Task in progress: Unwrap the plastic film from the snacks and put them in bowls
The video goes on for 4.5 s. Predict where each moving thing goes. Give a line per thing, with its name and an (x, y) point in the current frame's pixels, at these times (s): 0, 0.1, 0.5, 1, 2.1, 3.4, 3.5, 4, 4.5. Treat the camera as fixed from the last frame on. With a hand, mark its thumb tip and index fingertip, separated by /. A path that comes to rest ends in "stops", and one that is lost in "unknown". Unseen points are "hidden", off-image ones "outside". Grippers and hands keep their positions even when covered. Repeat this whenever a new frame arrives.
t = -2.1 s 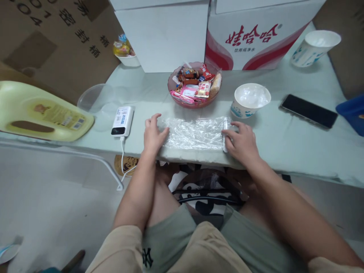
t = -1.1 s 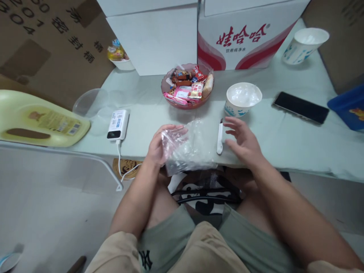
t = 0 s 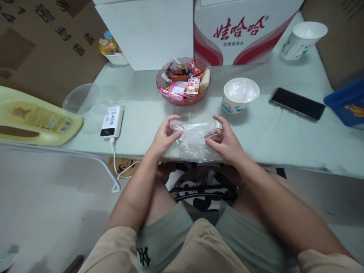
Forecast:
clear plastic film sheet: (196, 141) (195, 140) (196, 134) (196, 137) (197, 142) (234, 90) stops
left hand: (181, 131)/(180, 120) (182, 132)/(175, 114) (187, 131)/(186, 131) (178, 130)/(177, 130) (195, 135)/(195, 127) (189, 119)/(189, 123) (189, 118)/(188, 123) (182, 110)/(178, 99) (183, 112)/(181, 98)
right hand: (204, 140)/(210, 117) (204, 139)/(210, 118) (206, 133)/(213, 134) (212, 132)/(211, 134) (199, 143)/(206, 138) (228, 110)/(230, 101) (229, 108)/(232, 101) (234, 106)/(232, 105) (240, 106)/(238, 107)

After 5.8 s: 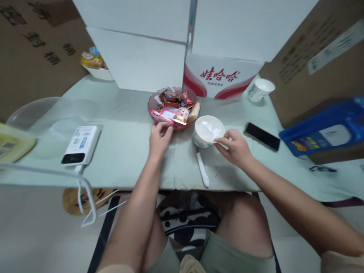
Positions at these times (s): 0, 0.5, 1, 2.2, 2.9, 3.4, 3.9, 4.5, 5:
white paper cup with blue pattern: (208, 131) (172, 149) (169, 147) stops
pink glass bowl of snacks: (173, 108) (174, 108) (187, 101) (278, 99) (271, 96) (261, 73) hidden hidden hidden
white square bowl: (100, 72) (100, 72) (100, 72) (100, 72) (100, 72) (100, 72) (100, 72) (96, 72) (89, 92)
yellow snack packet: hidden hidden hidden hidden hidden hidden hidden (83, 66) (79, 86)
bunch of film-wrapped snacks: (93, 59) (93, 59) (93, 59) (93, 59) (93, 59) (93, 59) (93, 59) (93, 59) (88, 81)
left hand: (173, 129)/(171, 126) (170, 131)/(166, 127) (176, 115)/(166, 113) (260, 115)/(261, 109) (209, 156)/(210, 160) (210, 155)/(212, 161) (135, 148)/(138, 154) (110, 137)/(117, 145) (108, 142)/(115, 146)
right hand: (216, 142)/(214, 143) (192, 160)/(185, 157) (206, 170)/(200, 165) (258, 146)/(255, 140) (254, 114)/(255, 110) (241, 96)/(245, 96) (188, 105)/(188, 108) (103, 89)/(100, 84) (99, 106)/(96, 105)

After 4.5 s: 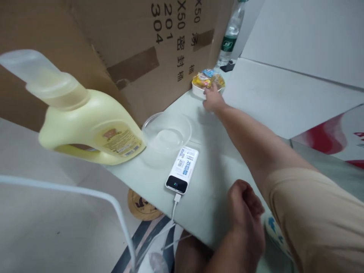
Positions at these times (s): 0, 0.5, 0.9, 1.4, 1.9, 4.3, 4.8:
white paper cup with blue pattern: (276, 231) (276, 231) (276, 231) (313, 232) (264, 171) hidden hidden
white square bowl: (207, 88) (198, 106) (225, 124) (320, 173) (339, 181) (356, 200) (358, 201)
yellow snack packet: (202, 81) (193, 99) (221, 119) (309, 165) (304, 171) stops
bunch of film-wrapped snacks: (209, 79) (201, 96) (231, 113) (317, 156) outside stops
left hand: (246, 186)/(243, 195) (245, 193)/(243, 198) (275, 202)/(268, 207) (299, 226)/(289, 210) (259, 172)/(243, 153) unknown
right hand: (206, 104)/(204, 98) (200, 121)/(195, 118) (240, 142)/(227, 139) (334, 204)/(315, 189) (354, 240)/(330, 217) outside/(358, 219) outside/(360, 222)

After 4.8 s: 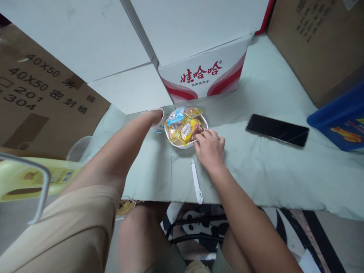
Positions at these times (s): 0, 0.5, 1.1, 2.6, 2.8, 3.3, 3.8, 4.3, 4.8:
white square bowl: (186, 130) (189, 130) (193, 128) stops
white utility knife: (196, 182) (196, 182) (196, 182) (197, 173) (194, 173) (183, 165) (191, 164) (205, 166) (205, 166)
yellow snack packet: (188, 130) (188, 130) (192, 128) (150, 152) (151, 152) (165, 154) (152, 153) (168, 176) (172, 155)
clear plastic film wrapper: hidden hidden (193, 128) (152, 152) (152, 151) (168, 154) (152, 152) (170, 175) (180, 155)
right hand: (197, 141)/(193, 141) (198, 142)/(195, 141) (198, 142)/(193, 135) (195, 178)/(197, 177) (185, 173)/(186, 170) (176, 167)/(178, 177) (184, 169)/(186, 169) (177, 172)/(178, 173) (189, 159)/(198, 151)

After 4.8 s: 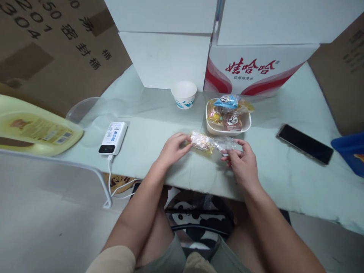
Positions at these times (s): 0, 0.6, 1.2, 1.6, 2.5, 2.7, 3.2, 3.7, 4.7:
white square bowl: (228, 120) (228, 120) (228, 120) (228, 120) (228, 118) (228, 118) (143, 101) (210, 34) (249, 119)
yellow snack packet: (203, 142) (203, 145) (204, 153) (204, 158) (197, 160) (197, 160) (197, 160) (197, 160) (196, 157)
clear plastic film wrapper: (213, 143) (209, 146) (200, 154) (196, 154) (185, 148) (183, 151) (186, 154) (184, 159) (174, 149)
bunch of film-wrapped snacks: (229, 111) (229, 111) (229, 111) (229, 111) (229, 110) (230, 109) (146, 82) (151, 103) (151, 103)
left hand: (194, 145)/(193, 143) (178, 137)/(176, 132) (192, 137)/(185, 140) (179, 124)/(173, 131) (162, 128)/(161, 131) (167, 133)/(167, 137) (176, 143)/(178, 145) (175, 142)/(177, 144) (151, 124)/(150, 130)
right hand: (226, 149)/(231, 143) (239, 150)/(242, 140) (219, 161)/(210, 151) (211, 166)/(203, 156) (231, 134)/(228, 132) (232, 131)/(232, 131) (149, 110)/(149, 107) (214, 84)/(207, 65) (198, 163)/(192, 152)

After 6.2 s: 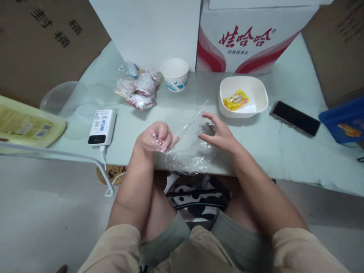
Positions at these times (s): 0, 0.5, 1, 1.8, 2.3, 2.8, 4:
clear plastic film wrapper: (191, 144) (196, 132) (193, 133) (194, 131) (182, 143) (177, 143) (196, 162)
left hand: (167, 128)/(158, 133) (177, 126)/(175, 118) (177, 128)/(173, 119) (169, 126)/(167, 123) (155, 121)/(154, 129) (156, 130)/(158, 121) (174, 138)/(173, 122)
right hand: (197, 135)/(198, 120) (231, 110)/(237, 115) (229, 121)/(228, 120) (233, 136)/(233, 139) (223, 151)/(213, 157) (211, 159)/(195, 158) (195, 150)/(201, 151)

